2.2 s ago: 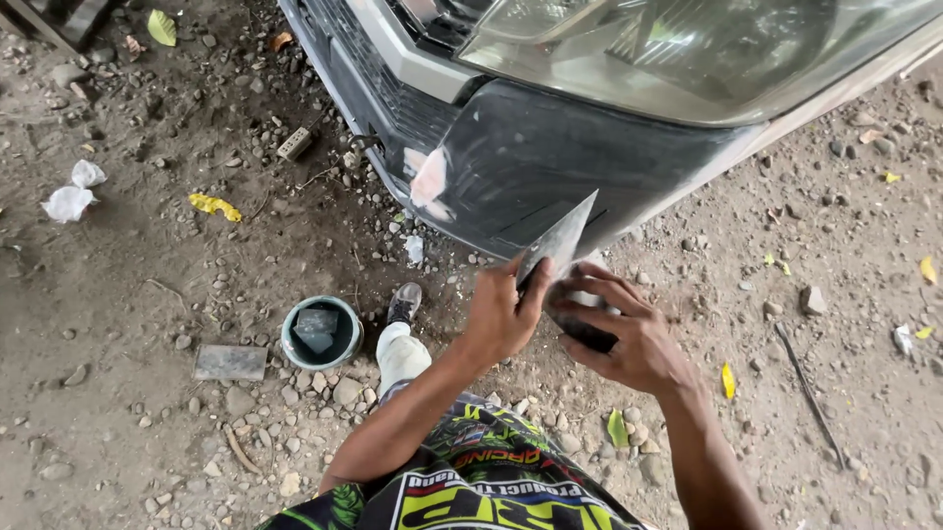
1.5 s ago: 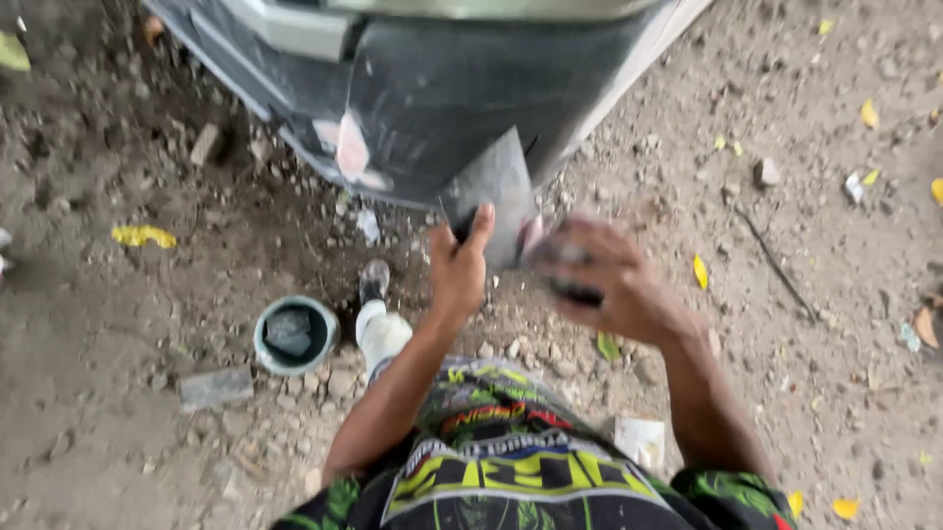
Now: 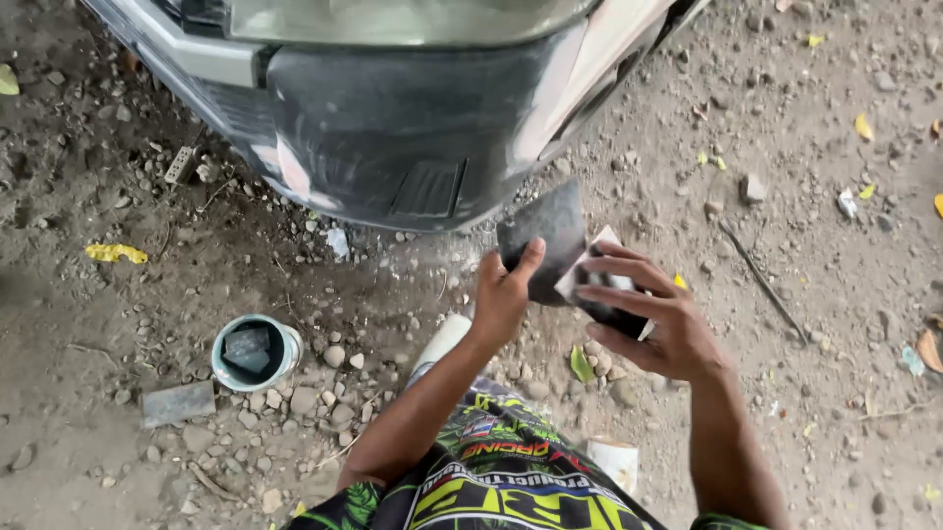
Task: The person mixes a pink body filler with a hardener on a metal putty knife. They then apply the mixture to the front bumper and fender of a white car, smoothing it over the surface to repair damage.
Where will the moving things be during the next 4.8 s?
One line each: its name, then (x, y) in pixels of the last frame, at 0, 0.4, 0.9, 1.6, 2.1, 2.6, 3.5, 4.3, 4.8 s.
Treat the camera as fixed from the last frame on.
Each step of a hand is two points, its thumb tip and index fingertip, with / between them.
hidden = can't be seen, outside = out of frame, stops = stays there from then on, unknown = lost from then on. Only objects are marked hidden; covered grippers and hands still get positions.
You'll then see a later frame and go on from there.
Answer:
metal putty knife with a blob of pink filler: (542, 240) (588, 169) (640, 104) (708, 87) (711, 89) (736, 94) (789, 60) (802, 58) outside
metal putty spreader with a black grip: (607, 284) (697, 181) (714, 151) (827, 69) (811, 85) (866, 57) (877, 49) (911, 39) outside
left hand: (543, 239)/(543, 259) (568, 164)/(570, 167) (640, 122)/(634, 160) (708, 93)/(711, 121) (714, 94)/(715, 129) (730, 98)/(727, 111) (788, 61)/(777, 65) (808, 68)/(799, 82) outside/(845, 20)
right hand: (586, 331)/(573, 293) (669, 226)/(663, 188) (692, 195)/(679, 168) (810, 128)/(797, 106) (805, 119)/(794, 86) (839, 105)/(835, 74) (877, 96)/(873, 62) (919, 80)/(915, 51) outside

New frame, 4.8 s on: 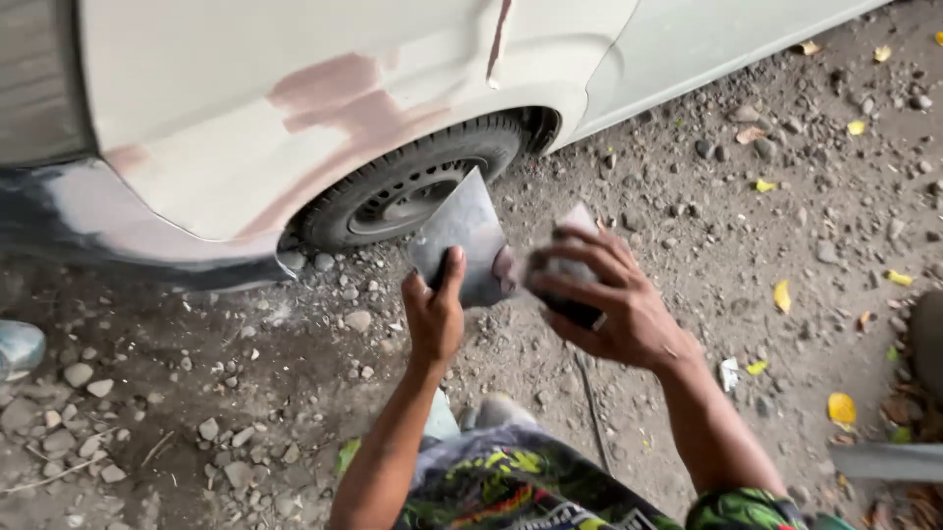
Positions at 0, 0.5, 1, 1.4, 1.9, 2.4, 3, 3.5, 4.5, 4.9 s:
metal putty knife with a blob of pink filler: (463, 241) (533, 134) (563, 72) (542, 131) (533, 161) (521, 170) (422, 240) (361, 277) (343, 295) (335, 299)
metal putty spreader with a black grip: (567, 268) (601, 164) (652, 82) outside outside (617, 11) (483, 137) (420, 156) (413, 146) (403, 143)
left hand: (456, 251)/(467, 264) (531, 152)/(535, 161) (561, 84)/(562, 118) (536, 137)/(540, 148) (529, 165)/(535, 175) (517, 173)/(522, 185) (418, 247)/(428, 263) (351, 282)/(359, 302) (334, 299)/(345, 306) (326, 304)/(339, 311)
right hand: (542, 326)/(525, 292) (601, 220)/(589, 183) (649, 131)/(638, 100) (596, 25)/outside (589, 21)/outside (584, 41)/(598, 5) (469, 170)/(464, 143) (404, 184)/(398, 159) (395, 171)/(392, 144) (385, 166)/(381, 142)

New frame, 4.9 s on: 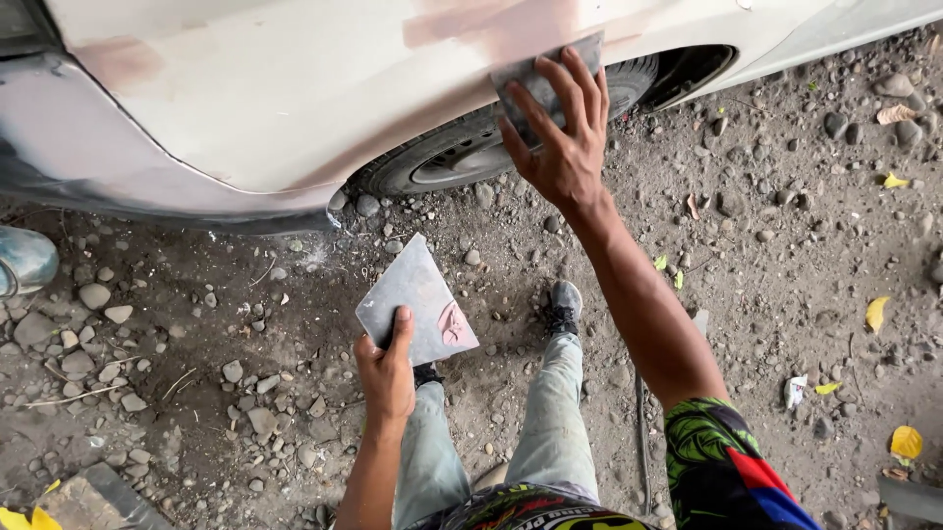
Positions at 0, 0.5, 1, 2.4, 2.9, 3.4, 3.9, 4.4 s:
metal putty knife with a blob of pink filler: (414, 305) (412, 304) (408, 306) (389, 223) (345, 244) (359, 287) (374, 296) (375, 298)
metal putty spreader with a black grip: (545, 88) (540, 51) (538, 78) (516, 207) (502, 103) (498, 55) (513, 99) (506, 90)
left hand: (403, 313)/(416, 321) (401, 311)/(414, 323) (395, 316)/(408, 324) (376, 233)/(380, 247) (335, 252)/(330, 282) (348, 291)/(347, 292) (361, 298)/(360, 296) (361, 300)/(360, 297)
right hand: (505, 119)/(513, 83) (494, 96)/(502, 50) (492, 119)/(503, 83) (514, 268)/(486, 246) (464, 150)/(460, 108) (453, 90)/(453, 60) (476, 137)/(478, 94) (469, 131)/(471, 83)

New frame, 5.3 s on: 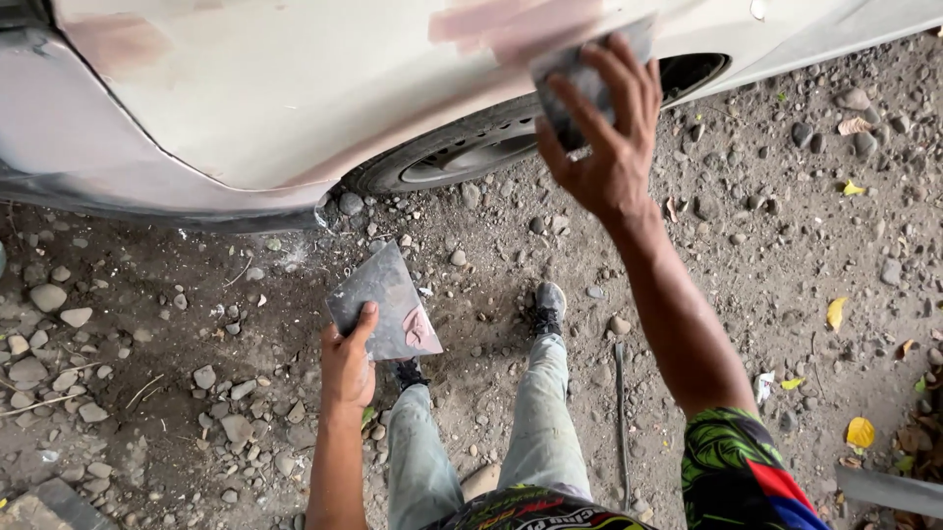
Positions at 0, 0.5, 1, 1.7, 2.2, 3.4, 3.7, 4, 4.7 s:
metal putty knife with a blob of pink filler: (383, 306) (389, 307) (383, 310) (384, 305) (434, 253) (410, 225) (408, 233) (413, 219) (395, 238)
metal putty spreader with a black grip: (592, 81) (578, 94) (560, 90) (537, 114) (536, 274) (550, 62) (552, 72) (577, 100) (567, 52)
left hand: (370, 309)/(370, 308) (378, 310)/(379, 310) (372, 313)/(373, 308) (372, 310)/(375, 312) (414, 259)/(419, 252) (405, 228)/(397, 250) (399, 235)/(402, 247) (406, 222)/(403, 242) (387, 244)/(384, 262)
right hand: (543, 114)/(555, 75) (537, 136)/(546, 94) (518, 125)/(525, 85) (498, 144)/(505, 109) (533, 326)/(512, 287) (513, 94)/(520, 45) (509, 102)/(519, 66) (532, 142)/(542, 101) (512, 89)/(530, 48)

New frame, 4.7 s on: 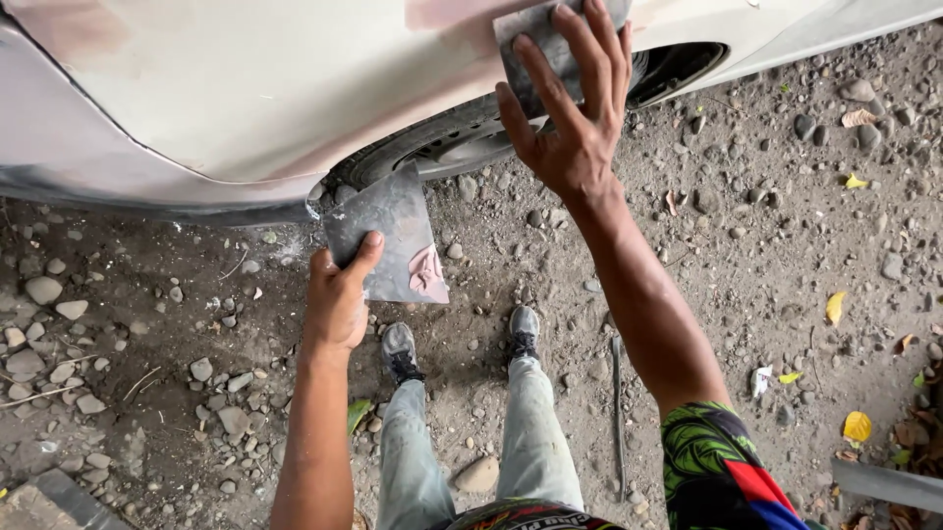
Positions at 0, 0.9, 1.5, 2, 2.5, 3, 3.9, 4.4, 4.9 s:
metal putty knife with a blob of pink filler: (386, 238) (402, 235) (391, 240) (394, 206) (364, 232) (363, 249) (362, 264) (386, 245) (459, 214)
metal putty spreader with a black grip: (560, 47) (558, 119) (544, 46) (508, 225) (566, 43) (567, 65) (528, 53) (528, 149) (583, 224)
left hand: (378, 244)/(376, 262) (391, 236)/(395, 250) (381, 241)/(384, 253) (386, 215)/(378, 240) (357, 241)/(347, 269) (353, 253)/(353, 265) (348, 268)/(349, 275) (376, 249)/(377, 259) (447, 230)/(442, 269)
right hand: (504, 85)/(522, 44) (522, 155)/(528, 114) (496, 67)/(511, 23) (512, 286)/(480, 274) (513, 83)/(523, 29) (520, 111)/(529, 66) (488, 98)/(491, 48) (499, 197)/(500, 158) (554, 274)/(551, 231)

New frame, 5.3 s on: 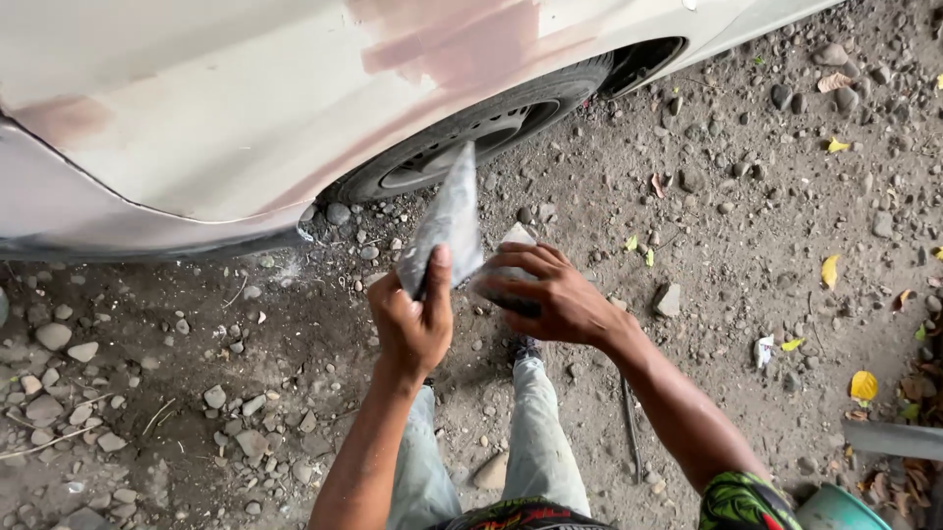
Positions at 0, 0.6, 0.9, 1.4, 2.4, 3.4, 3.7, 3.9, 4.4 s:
metal putty knife with a blob of pink filler: (445, 233) (465, 225) (440, 236) (435, 266) (423, 276) (412, 275) (424, 246) (443, 255) (403, 261)
metal putty spreader with a black grip: (510, 272) (548, 248) (561, 187) (557, 101) (537, 124) (512, 111) (501, 223) (518, 263) (494, 236)
left hand: (436, 254)/(446, 269) (459, 225)/(451, 237) (434, 240)/(436, 251) (430, 266)/(436, 276) (417, 277)/(424, 290) (407, 277)/(414, 289) (424, 257)/(427, 274) (432, 256)/(435, 257) (398, 269)/(400, 279)
right hand: (503, 323)/(479, 293) (559, 291)/(532, 285) (541, 230)/(535, 206) (524, 111)/(540, 81) (503, 140)/(512, 112) (485, 134)/(489, 109) (500, 263)/(490, 231) (524, 301)/(503, 271) (497, 276)/(470, 270)

